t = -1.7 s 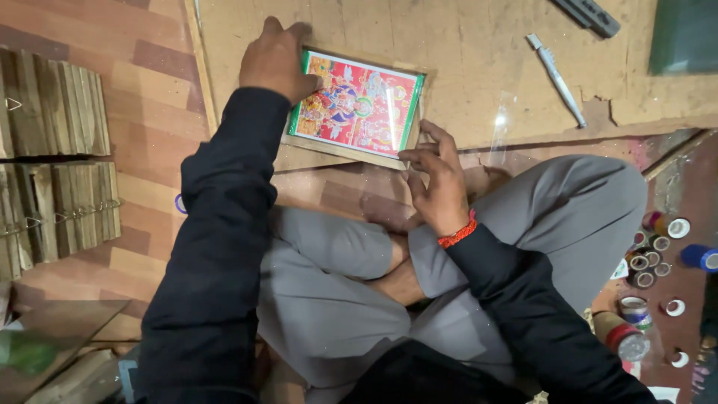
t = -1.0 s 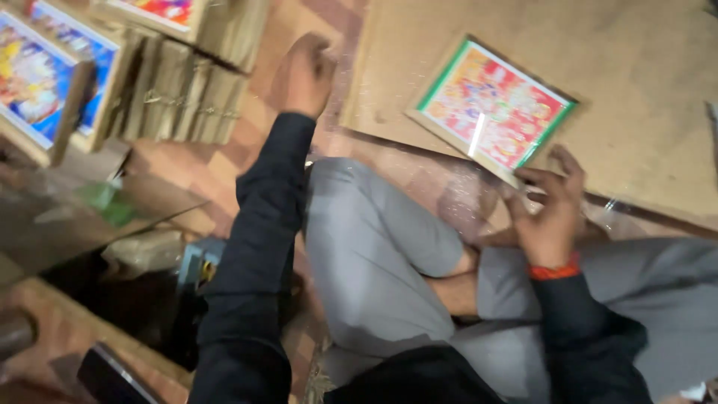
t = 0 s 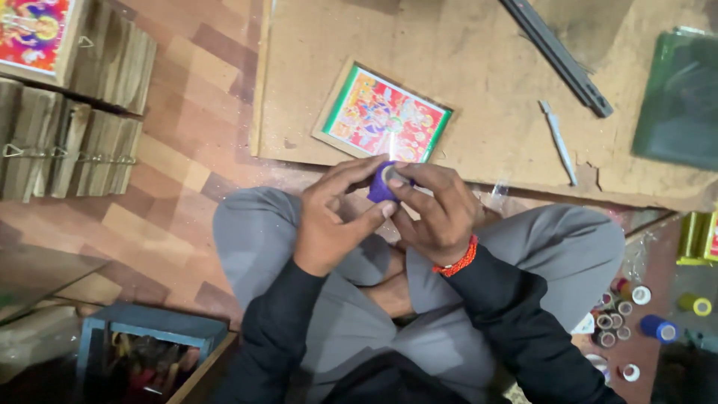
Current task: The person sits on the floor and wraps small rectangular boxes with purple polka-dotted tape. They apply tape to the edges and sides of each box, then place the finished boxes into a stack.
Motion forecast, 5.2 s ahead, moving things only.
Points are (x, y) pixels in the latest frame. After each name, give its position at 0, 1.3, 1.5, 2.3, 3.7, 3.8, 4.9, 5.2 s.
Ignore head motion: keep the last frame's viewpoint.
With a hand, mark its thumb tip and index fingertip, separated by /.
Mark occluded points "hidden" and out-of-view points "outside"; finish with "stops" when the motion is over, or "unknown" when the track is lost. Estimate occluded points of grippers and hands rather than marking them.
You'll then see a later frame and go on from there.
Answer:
small framed red deity picture: (385, 117) (385, 117) (385, 117) (385, 117) (389, 124) (387, 123) (380, 136) (380, 137)
purple polka-dot tape roll: (385, 182) (438, 200) (438, 200) (439, 200) (422, 194) stops
left hand: (390, 202)/(379, 150) (315, 129)/(309, 132) (316, 130)/(309, 134) (319, 129)/(311, 135) (373, 208)/(340, 142) (350, 185)/(311, 123) (333, 173)/(313, 140) (333, 178)/(315, 126)
right hand: (390, 191)/(392, 175) (439, 214)/(426, 181) (440, 213)/(425, 179) (446, 208)/(424, 180) (439, 171)/(418, 156) (439, 171)/(417, 157) (418, 193)/(417, 163) (418, 190)/(413, 162)

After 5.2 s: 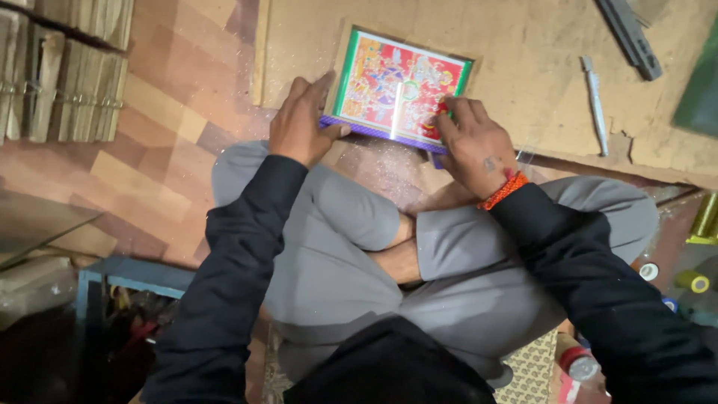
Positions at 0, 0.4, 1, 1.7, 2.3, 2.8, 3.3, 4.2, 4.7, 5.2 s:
small framed red deity picture: (401, 90) (393, 85) (403, 92) (400, 95) (427, 117) (419, 241) (398, 241) (484, 283) (471, 258) (449, 230)
purple polka-dot tape roll: (439, 160) (439, 160) (439, 160) (439, 160) (497, 169) (381, 158) (313, 163) (364, 193) (347, 186) (323, 164)
left hand: (346, 134)/(329, 72) (330, 131)/(326, 74) (314, 111)/(319, 91) (311, 136)/(328, 83) (340, 170)/(343, 127) (366, 189)/(376, 194) (320, 200)/(294, 181) (424, 267)/(362, 161) (420, 246)/(345, 146) (395, 214)/(328, 129)
right hand: (441, 154)/(440, 121) (386, 145)/(380, 114) (320, 115)/(304, 47) (403, 147)/(393, 140) (438, 157)/(449, 147) (441, 274)/(453, 250) (425, 284)/(443, 263) (421, 289)/(427, 260) (462, 271)/(463, 242) (553, 289)/(564, 268)

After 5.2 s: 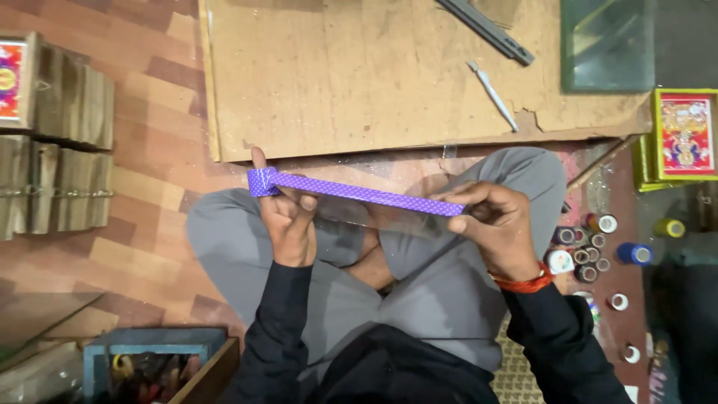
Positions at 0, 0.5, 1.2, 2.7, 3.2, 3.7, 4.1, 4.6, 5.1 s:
small framed red deity picture: (368, 204) (367, 221) (346, 220) (343, 206) (346, 204) (340, 204) (326, 207) (312, 217) (328, 218)
purple polka-dot tape roll: (263, 182) (270, 197) (210, 197) (249, 141) (264, 147) (269, 142) (249, 145) (243, 180) (248, 184)
left hand: (315, 198)/(257, 153) (306, 219)/(267, 171) (287, 219)/(213, 154) (295, 154)/(230, 109) (299, 151)/(234, 115) (285, 146)/(242, 113) (281, 164)/(229, 109) (282, 178)/(222, 145) (295, 185)/(234, 149)
right hand: (448, 222)/(452, 204) (430, 248)/(448, 227) (408, 240)/(456, 185) (364, 208)/(379, 187) (420, 158)/(413, 138) (358, 186)/(334, 135) (328, 177)/(343, 171) (328, 218)/(298, 186) (376, 225)/(347, 198)

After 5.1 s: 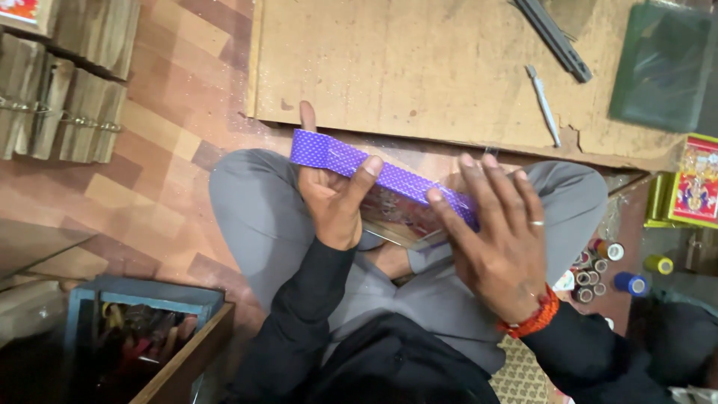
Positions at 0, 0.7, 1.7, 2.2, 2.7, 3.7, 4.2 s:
small framed red deity picture: (402, 202) (422, 205) (384, 105) (379, 105) (371, 104) (385, 109) (387, 104)
purple polka-dot tape roll: (311, 149) (307, 156) (273, 78) (273, 79) (273, 80) (272, 77) (279, 77)
left hand: (373, 161)/(306, 108) (383, 179)/(298, 114) (344, 92)/(261, 33) (343, 94)/(264, 33) (343, 93)/(262, 33) (342, 86)/(264, 31) (350, 86)/(271, 34)
right hand: (450, 219)/(432, 186) (490, 130)/(510, 113) (441, 81)/(457, 40) (439, 80)/(458, 44) (423, 84)/(452, 50) (486, 85)/(496, 60) (409, 123)/(412, 89)

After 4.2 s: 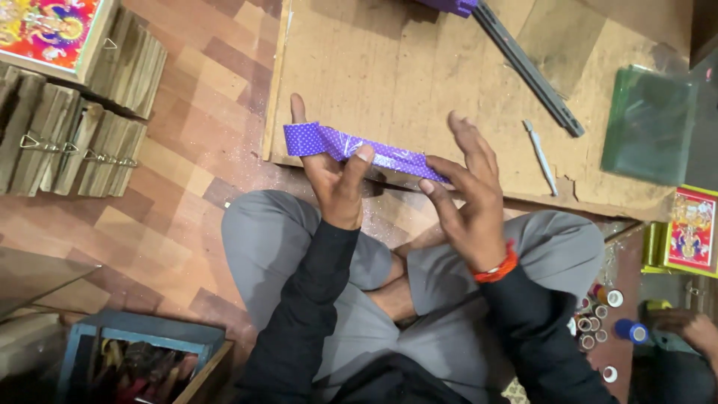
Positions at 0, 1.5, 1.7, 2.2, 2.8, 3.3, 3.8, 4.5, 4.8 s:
small framed red deity picture: (402, 166) (384, 179) (378, 176) (399, 199) (383, 282) (365, 312) (360, 313) (385, 313) (383, 323)
purple polka-dot tape roll: (303, 139) (307, 154) (306, 152) (300, 188) (320, 336) (307, 395) (283, 358) (278, 331) (279, 335)
left hand: (369, 150)/(297, 100) (357, 178)/(294, 117) (356, 177)/(294, 118) (372, 209)/(287, 143) (414, 306)/(293, 292) (389, 336)/(326, 359) (379, 330)/(260, 323) (392, 344)/(256, 271) (391, 342)/(261, 284)
right hand: (421, 183)/(425, 155) (373, 182)/(341, 156) (376, 186)/(360, 164) (415, 207)/(440, 189) (461, 292)/(480, 281) (446, 328)/(462, 316) (423, 328)/(438, 306) (425, 338)/(470, 342) (461, 343)/(524, 325)

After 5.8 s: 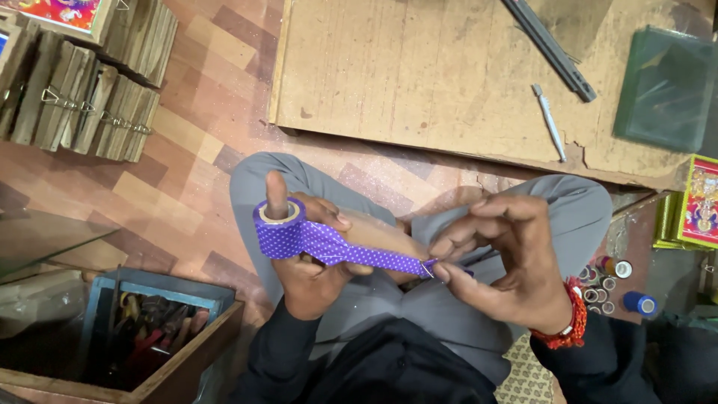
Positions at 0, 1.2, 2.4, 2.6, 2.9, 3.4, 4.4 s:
small framed red deity picture: (379, 244) (386, 253) (351, 247) (349, 235) (362, 219) (367, 218) (389, 183)
purple polka-dot tape roll: (280, 227) (298, 216) (269, 241) (270, 237) (277, 250) (325, 262) (286, 117)
left hand: (382, 263)/(270, 175) (389, 270)/(296, 166) (338, 263)/(254, 210) (330, 267)/(256, 202) (290, 245)/(338, 248) (398, 265)/(379, 214) (330, 127)/(284, 86)
right hand: (444, 268)/(480, 210) (439, 241)/(450, 201) (398, 294)/(386, 250) (408, 261)/(397, 244) (415, 275)/(420, 262) (429, 274)/(441, 234) (429, 203)/(437, 186)

